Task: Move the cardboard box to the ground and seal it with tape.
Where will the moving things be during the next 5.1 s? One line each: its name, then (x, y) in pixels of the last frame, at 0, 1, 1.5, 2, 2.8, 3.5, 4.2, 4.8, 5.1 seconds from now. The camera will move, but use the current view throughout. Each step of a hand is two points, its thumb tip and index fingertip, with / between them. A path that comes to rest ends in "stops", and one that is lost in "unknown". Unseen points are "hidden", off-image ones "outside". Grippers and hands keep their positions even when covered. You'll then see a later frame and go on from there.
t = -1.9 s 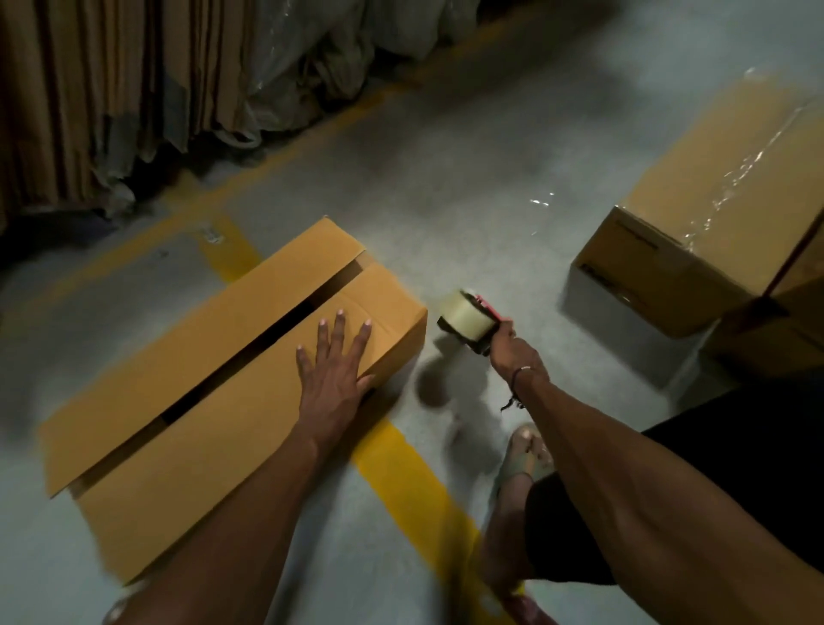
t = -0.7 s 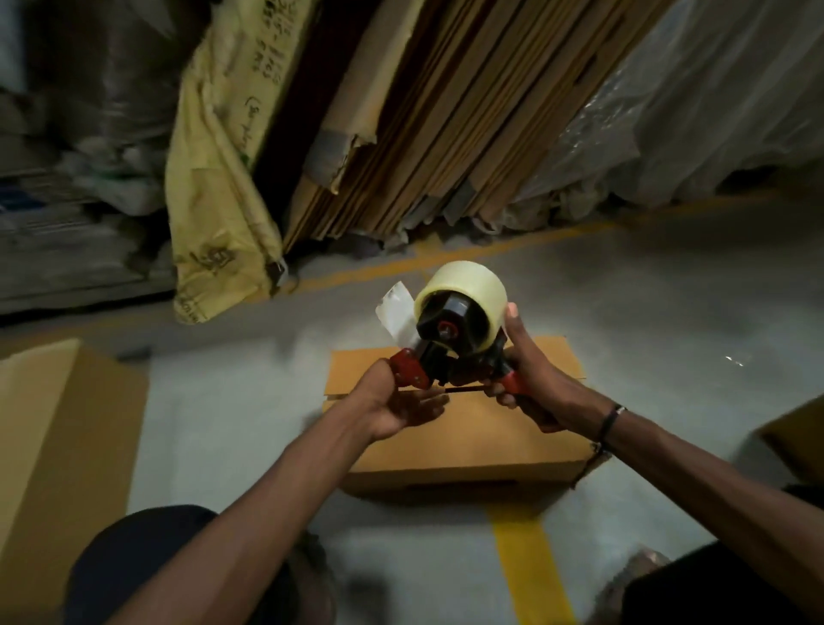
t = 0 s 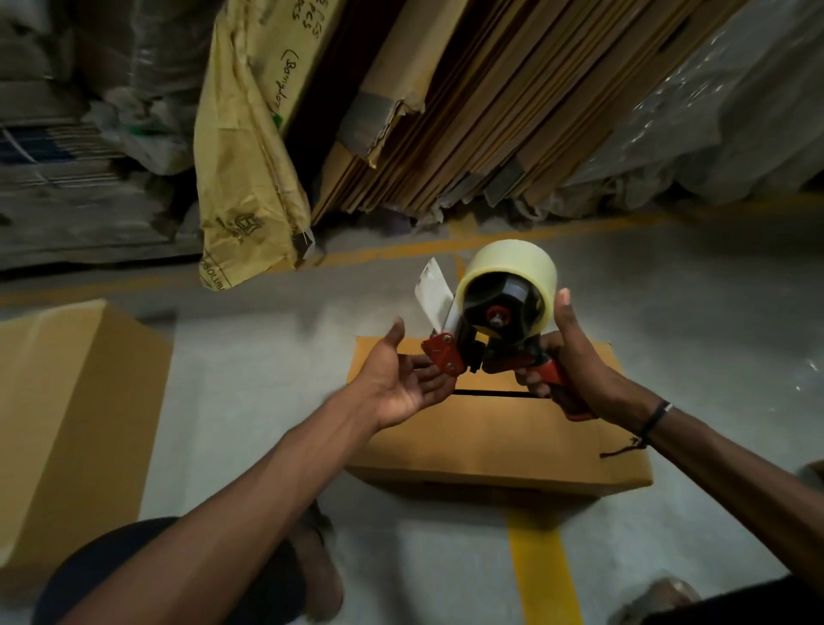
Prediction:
red tape dispenser with tape roll: (496, 322) (416, 348) (416, 370) (411, 373) (415, 378) (411, 382) (462, 387) (526, 390) (525, 389)
left hand: (413, 322)/(449, 359) (360, 363)/(367, 366) (309, 378)/(315, 391) (324, 370)/(326, 379) (336, 386)/(341, 396) (350, 391)/(357, 392) (357, 387)/(352, 406) (502, 424)/(475, 387) (528, 437)/(507, 409)
right hand: (558, 299)/(515, 378) (454, 321)/(445, 389) (446, 349)/(456, 385) (439, 352)/(460, 383) (440, 355)/(458, 370) (440, 359)/(455, 372) (489, 361)/(507, 381) (558, 367)/(577, 398) (558, 370)/(574, 394)

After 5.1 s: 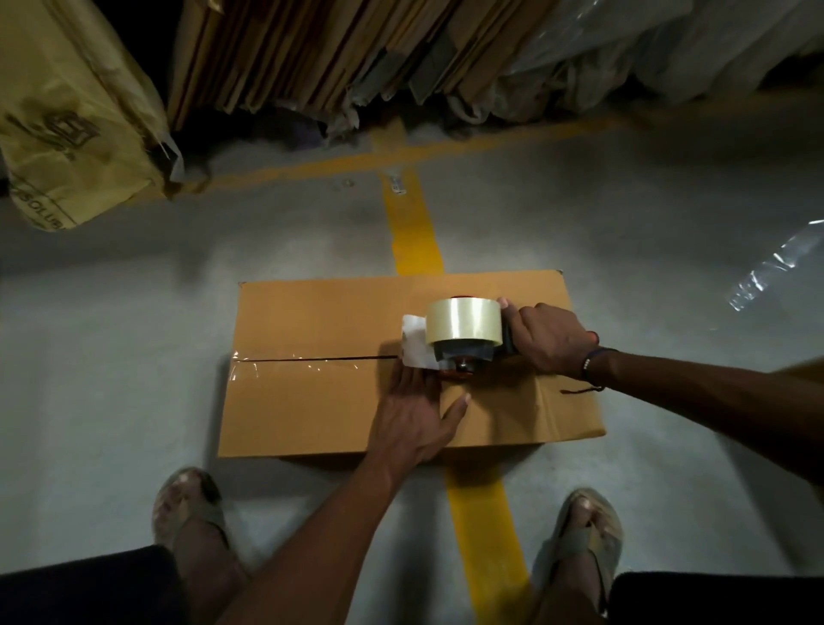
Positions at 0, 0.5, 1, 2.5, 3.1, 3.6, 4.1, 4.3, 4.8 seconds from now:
red tape dispenser with tape roll: (461, 336) (574, 327) (594, 319) (618, 329) (615, 323) (656, 293) (643, 345) (629, 351) (615, 368)
left hand: (465, 396)/(440, 362) (465, 397)/(430, 342) (629, 396)/(579, 342) (662, 301)/(574, 316) (665, 288)/(583, 316) (660, 298)/(576, 315) (562, 333)/(562, 329) (567, 338)/(571, 325) (564, 343)/(569, 324)
right hand: (501, 310)/(520, 337) (616, 292)/(629, 324) (639, 288)/(647, 324) (642, 292)/(666, 325) (638, 288)/(662, 323) (693, 277)/(721, 317) (650, 369)/(649, 392) (634, 376)/(637, 396) (626, 399)/(635, 399)

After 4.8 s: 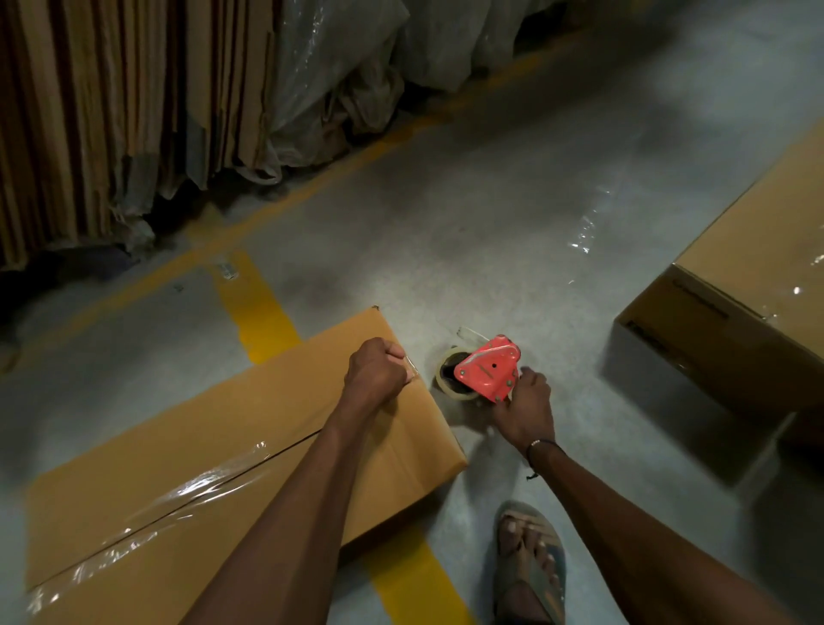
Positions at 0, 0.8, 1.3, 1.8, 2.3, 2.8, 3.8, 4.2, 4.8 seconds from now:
left hand: (406, 377)/(401, 358) (386, 360)/(399, 363) (351, 457)/(328, 405) (243, 540)/(211, 481) (188, 574)/(153, 512) (93, 583)/(18, 591) (65, 555)/(36, 589) (32, 564)/(39, 586) (42, 559)/(67, 575)
right hand: (500, 399)/(514, 392) (407, 374)/(423, 356) (356, 445)/(355, 391) (353, 444)/(355, 389) (251, 520)/(241, 453) (234, 501)/(199, 457) outside/(90, 544) outside/(39, 579) outside/(35, 581)

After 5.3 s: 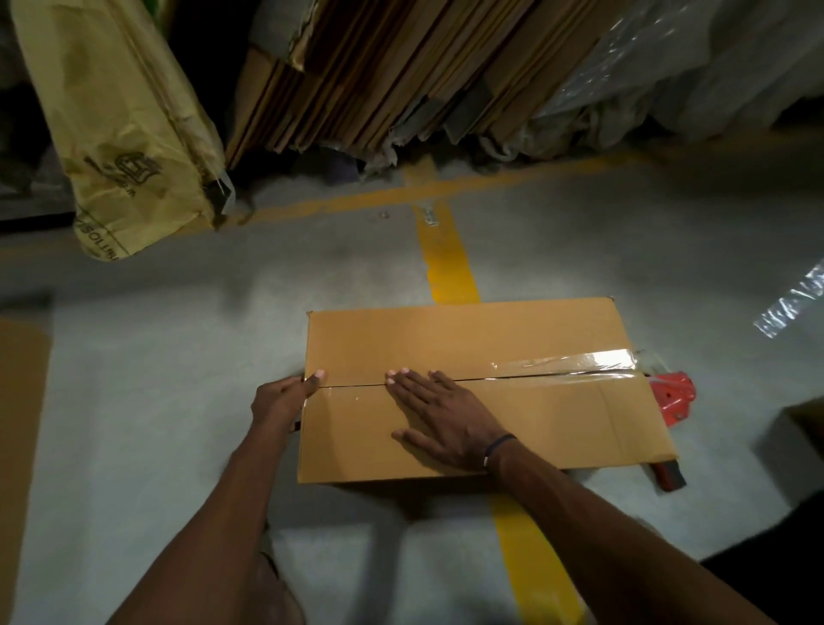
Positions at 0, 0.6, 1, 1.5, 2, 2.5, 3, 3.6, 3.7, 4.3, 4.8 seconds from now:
long brown cardboard box: (476, 389) (476, 389) (481, 387) (469, 388) (462, 364) (479, 355) (491, 329) (489, 331) (490, 331) (485, 326) (491, 331)
left hand: (325, 373)/(315, 383) (325, 368)/(307, 382) (372, 422)/(338, 405) (504, 457)/(436, 436) (433, 398)/(395, 359) (457, 435)/(423, 378) (477, 398)/(439, 352) (489, 470)/(457, 398) (479, 491)/(457, 403) (499, 458)/(460, 405) (496, 473)/(502, 452)
right hand: (399, 428)/(392, 376) (564, 403)/(568, 360) (553, 401)/(559, 357) (504, 336)/(506, 301) (535, 381)/(554, 345) (545, 391)/(563, 355) (537, 393)/(561, 353) (506, 448)/(555, 393) (507, 451)/(556, 393) (507, 453)/(555, 394) (513, 457)/(557, 397)

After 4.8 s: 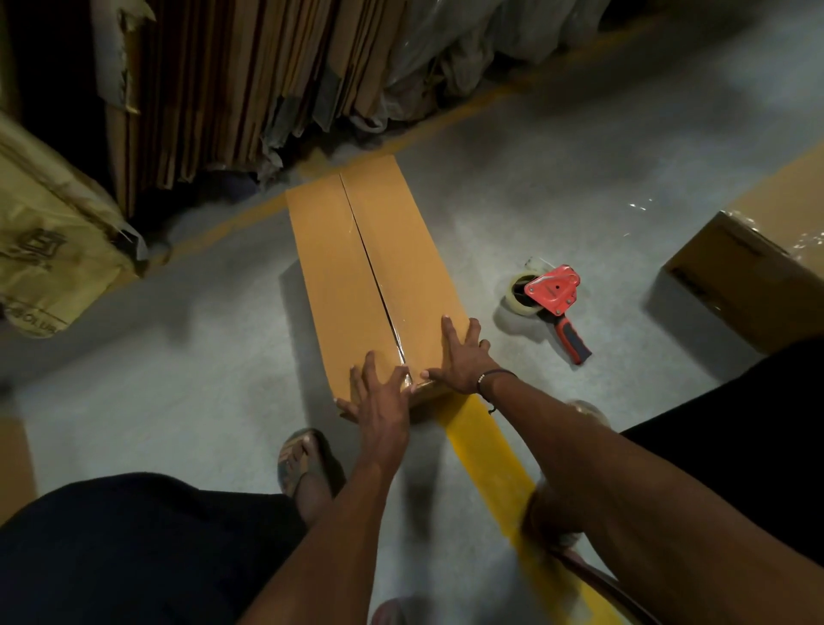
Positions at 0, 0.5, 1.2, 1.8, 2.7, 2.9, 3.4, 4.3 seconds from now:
red tape dispenser with tape roll: (546, 295) (546, 295) (546, 290) (524, 275) (369, 269) (352, 255) (348, 242) (369, 322)
left hand: (408, 389)/(411, 372) (422, 380)/(417, 379) (477, 327)/(472, 320) (465, 329)/(462, 314) (321, 321)/(349, 338) (317, 344)/(336, 333) (269, 322)/(314, 322) (284, 380)/(280, 394)
right hand: (424, 374)/(449, 316) (456, 347)/(480, 311) (556, 283)/(561, 320) (561, 257)/(569, 294) (431, 224)/(419, 318) (411, 222)/(408, 313) (393, 217)/(398, 302) (405, 274)/(425, 347)

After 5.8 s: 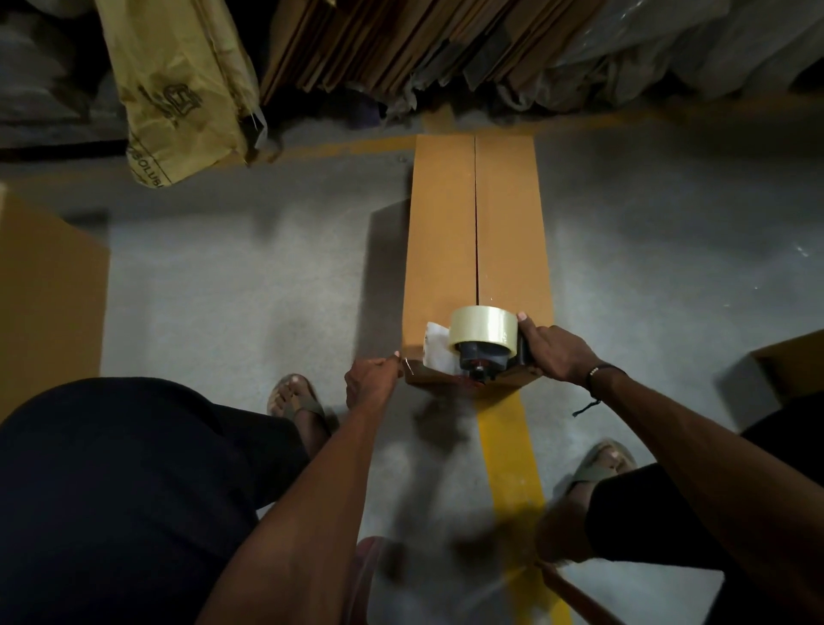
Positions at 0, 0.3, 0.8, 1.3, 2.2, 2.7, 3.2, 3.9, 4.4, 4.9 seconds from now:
red tape dispenser with tape roll: (480, 345) (478, 349) (499, 346) (586, 349) (602, 353) (594, 348) (602, 346) (594, 348) (595, 362) (604, 360)
left hand: (398, 351)/(394, 364) (397, 337)/(393, 342) (426, 349)/(404, 343) (443, 352)/(447, 326) (565, 323)/(559, 354) (617, 321)/(584, 337) (596, 311)/(573, 335) (546, 337)/(548, 345) (540, 340)/(546, 345) (537, 342)/(548, 346)
right hand: (519, 318)/(534, 363) (521, 318)/(530, 363) (537, 319)/(552, 355) (631, 326)/(640, 373) (643, 330)/(642, 379) (627, 325)/(626, 374) (645, 332)/(644, 380) (594, 384)/(598, 393) (605, 373)/(603, 384) (571, 356)/(565, 372)

